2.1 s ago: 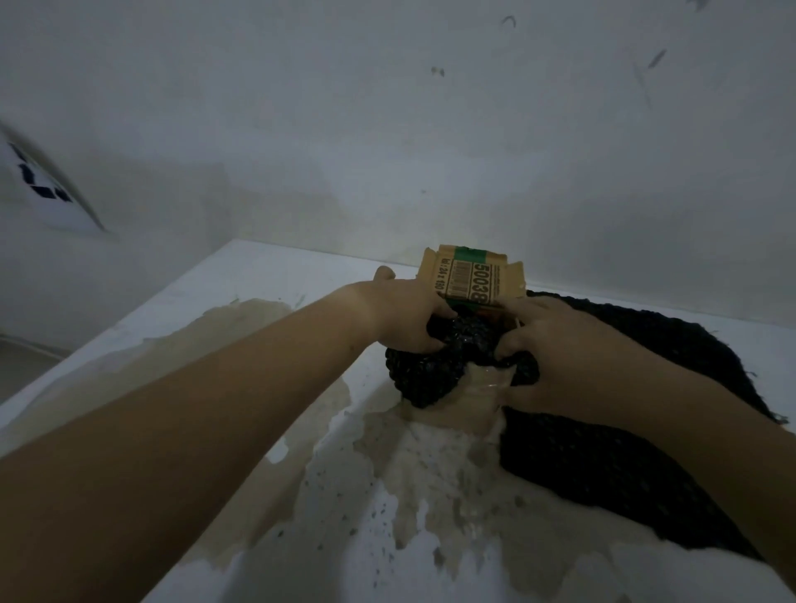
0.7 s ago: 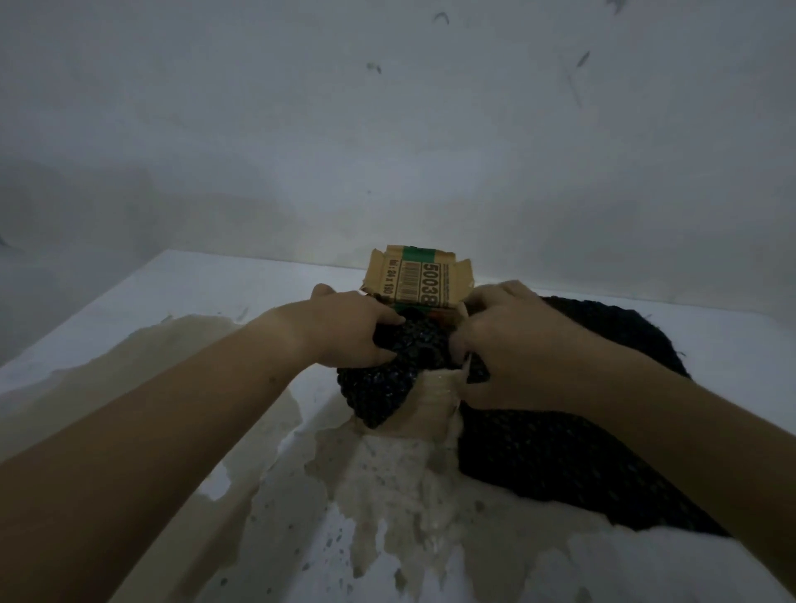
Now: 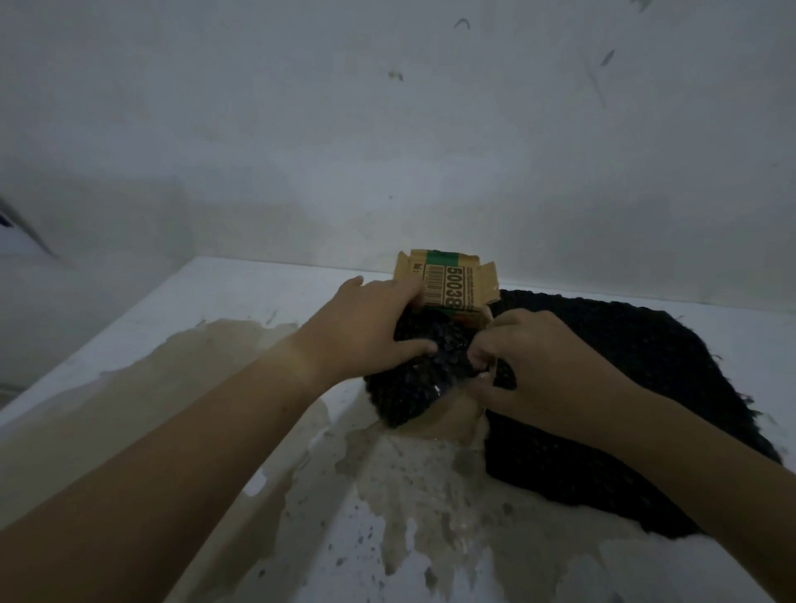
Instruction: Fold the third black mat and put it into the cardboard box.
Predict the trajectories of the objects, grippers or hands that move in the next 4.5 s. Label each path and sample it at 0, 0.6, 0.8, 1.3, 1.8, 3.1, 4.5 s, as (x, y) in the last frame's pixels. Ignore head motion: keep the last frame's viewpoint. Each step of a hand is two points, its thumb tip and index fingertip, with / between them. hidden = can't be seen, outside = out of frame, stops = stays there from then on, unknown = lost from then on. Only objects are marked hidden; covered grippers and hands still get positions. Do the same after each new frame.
black bubble-textured mat: (425, 364) (432, 349) (425, 346) (421, 348) (426, 342) (429, 344) (443, 342)
left hand: (438, 338)/(423, 304) (431, 415)/(419, 385) (426, 419)/(413, 384) (405, 373)/(401, 330) (404, 347)/(387, 362) (397, 356)/(389, 355) (407, 358)/(417, 314)
right hand: (465, 382)/(470, 367) (466, 391)/(453, 352) (455, 392)/(441, 359) (446, 395)/(421, 381) (445, 388)/(429, 361) (412, 378)/(424, 327) (463, 367)/(436, 306)

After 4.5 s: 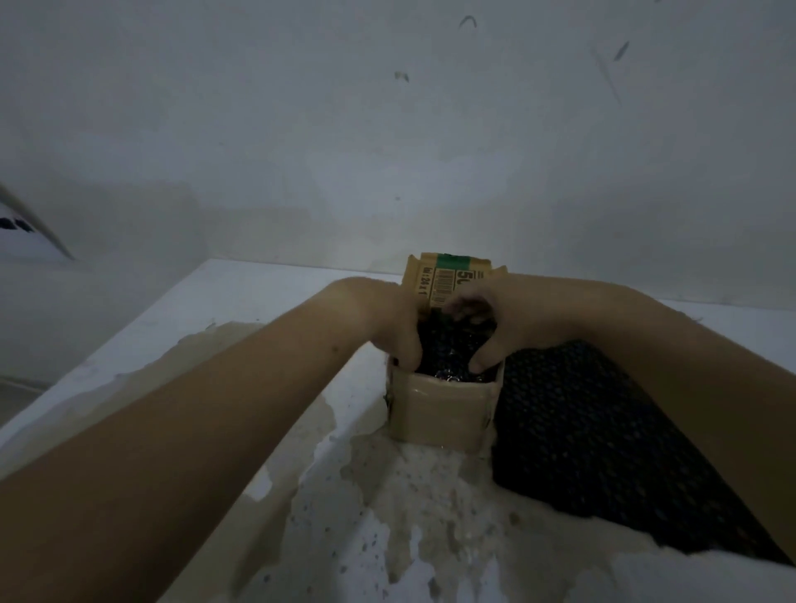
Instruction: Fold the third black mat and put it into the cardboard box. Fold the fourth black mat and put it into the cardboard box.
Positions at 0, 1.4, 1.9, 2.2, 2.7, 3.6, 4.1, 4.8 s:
black bubble-textured mat: (609, 404) (609, 404) (609, 404) (609, 404) (609, 404) (609, 404) (609, 404) (683, 428)
left hand: (412, 365)/(423, 319) (423, 375)/(440, 320) (426, 377)/(420, 333) (422, 374)/(419, 337) (420, 386)/(421, 332) (569, 488)/(589, 463) (580, 437)/(569, 402) (633, 393)/(616, 376)
right hand: (468, 375)/(442, 311) (479, 371)/(447, 325) (484, 376)/(455, 329) (481, 351)/(469, 335) (473, 347)/(470, 301) (622, 458)/(640, 400) (679, 472)/(691, 470) (681, 481)/(694, 459)

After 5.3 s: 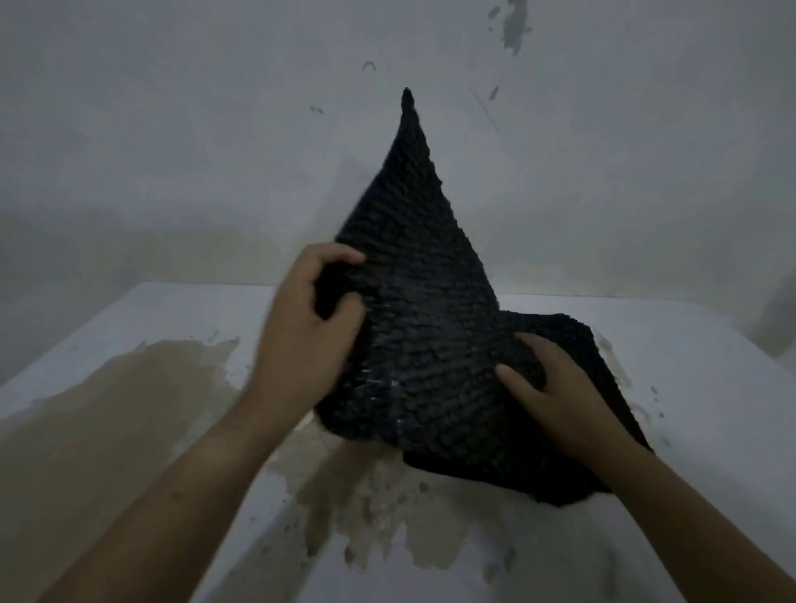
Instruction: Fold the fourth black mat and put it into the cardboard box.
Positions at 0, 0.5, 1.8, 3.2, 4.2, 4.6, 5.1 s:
black bubble-textured mat: (429, 336) (319, 358) (372, 378) (365, 382) (358, 377) (356, 380) (355, 390)
left hand: (353, 293)/(362, 260) (201, 364)/(199, 338) (338, 344)/(332, 339) (328, 337)/(331, 316) (349, 322)/(333, 317) (351, 330)/(343, 327) (339, 332)/(349, 309)
right hand: (499, 366)/(507, 331) (387, 345)/(397, 307) (376, 351)/(378, 320) (372, 355)/(375, 325) (375, 346)/(377, 326) (374, 353)/(360, 305) (373, 358)/(361, 320)

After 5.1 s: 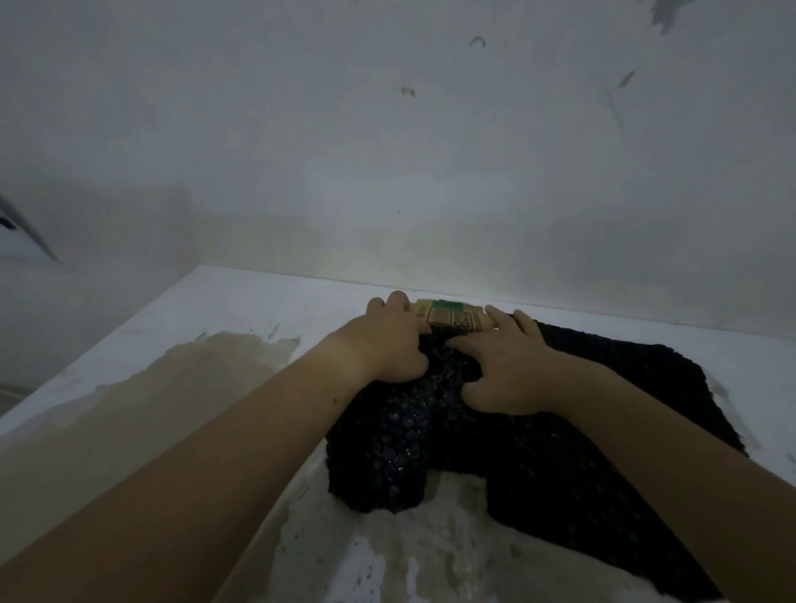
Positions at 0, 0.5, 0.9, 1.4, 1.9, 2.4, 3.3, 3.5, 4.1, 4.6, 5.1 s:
black bubble-textured mat: (423, 410) (427, 411) (428, 415) (429, 419) (430, 415) (424, 419) (438, 413) (438, 415) (437, 411) stops
left hand: (422, 353)/(430, 324) (418, 353)/(421, 335) (437, 377)/(428, 332) (440, 378)/(426, 337) (439, 375)/(426, 337) (438, 373)/(426, 338) (439, 375)/(426, 339) (438, 374)/(424, 339) (437, 373)/(426, 338) (441, 374)/(426, 339) (438, 373)/(429, 350)
right hand: (461, 388)/(442, 337) (470, 386)/(439, 339) (477, 361)/(463, 325) (507, 413)/(483, 380) (501, 446)/(508, 417) (484, 378)/(483, 373) (495, 435)/(481, 389) (513, 418)/(490, 386) (500, 429)/(480, 396) (504, 441)/(459, 349) (463, 354)/(434, 349)

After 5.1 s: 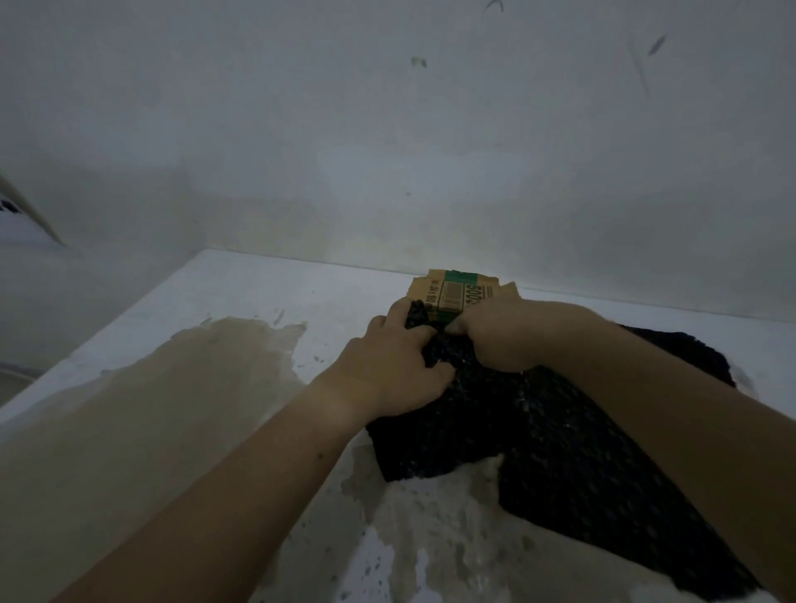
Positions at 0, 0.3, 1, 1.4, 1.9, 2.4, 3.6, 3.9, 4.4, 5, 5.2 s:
black bubble-textured mat: (451, 398) (454, 395) (456, 403) (447, 391) (445, 388) (431, 371) (431, 359) (426, 361) (429, 357) stops
left hand: (450, 361)/(440, 336) (451, 363)/(440, 341) (454, 368)/(444, 335) (429, 422)/(430, 387) (431, 398)/(424, 393) (419, 374)/(393, 313) (427, 368)/(403, 317) (422, 355)/(409, 324) (422, 350)/(409, 327) (414, 335)/(405, 319) (418, 352)/(399, 315)
right hand: (476, 341)/(445, 335) (479, 343)/(441, 333) (504, 426)/(493, 384) (505, 423)/(489, 380) (477, 411)/(491, 383) (497, 403)/(480, 360) (459, 415)/(439, 385) (454, 413)/(435, 407) (442, 412)/(425, 378) (431, 433)/(429, 418) (439, 399)/(413, 383)

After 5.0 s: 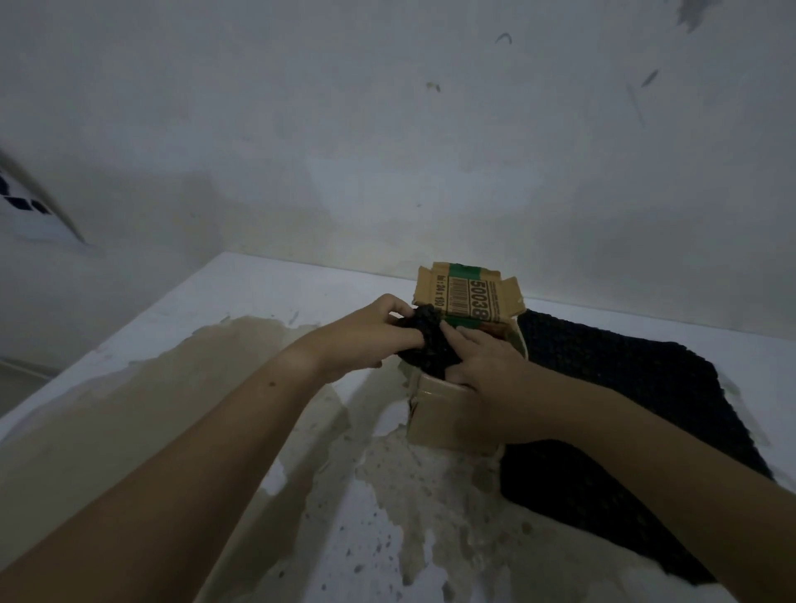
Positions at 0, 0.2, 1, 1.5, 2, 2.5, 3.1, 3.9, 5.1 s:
black bubble-textured mat: (433, 347) (435, 350) (433, 343) (446, 352) (446, 349) (451, 352) (445, 360) (467, 356) (467, 360)
left hand: (425, 333)/(417, 318) (428, 348)/(410, 315) (422, 327)/(422, 330) (426, 333)/(420, 340) (428, 365)/(426, 321) (422, 367)/(422, 323) (429, 341)/(427, 316) (414, 343)/(413, 351) (432, 377)/(422, 357)
right hand: (440, 421)/(438, 409) (449, 389)/(425, 374) (442, 428)/(409, 380) (453, 384)/(439, 353) (465, 329)/(418, 318) (472, 344)/(431, 324) (451, 343)/(428, 332) (488, 387)/(458, 333) (487, 394)/(463, 336)

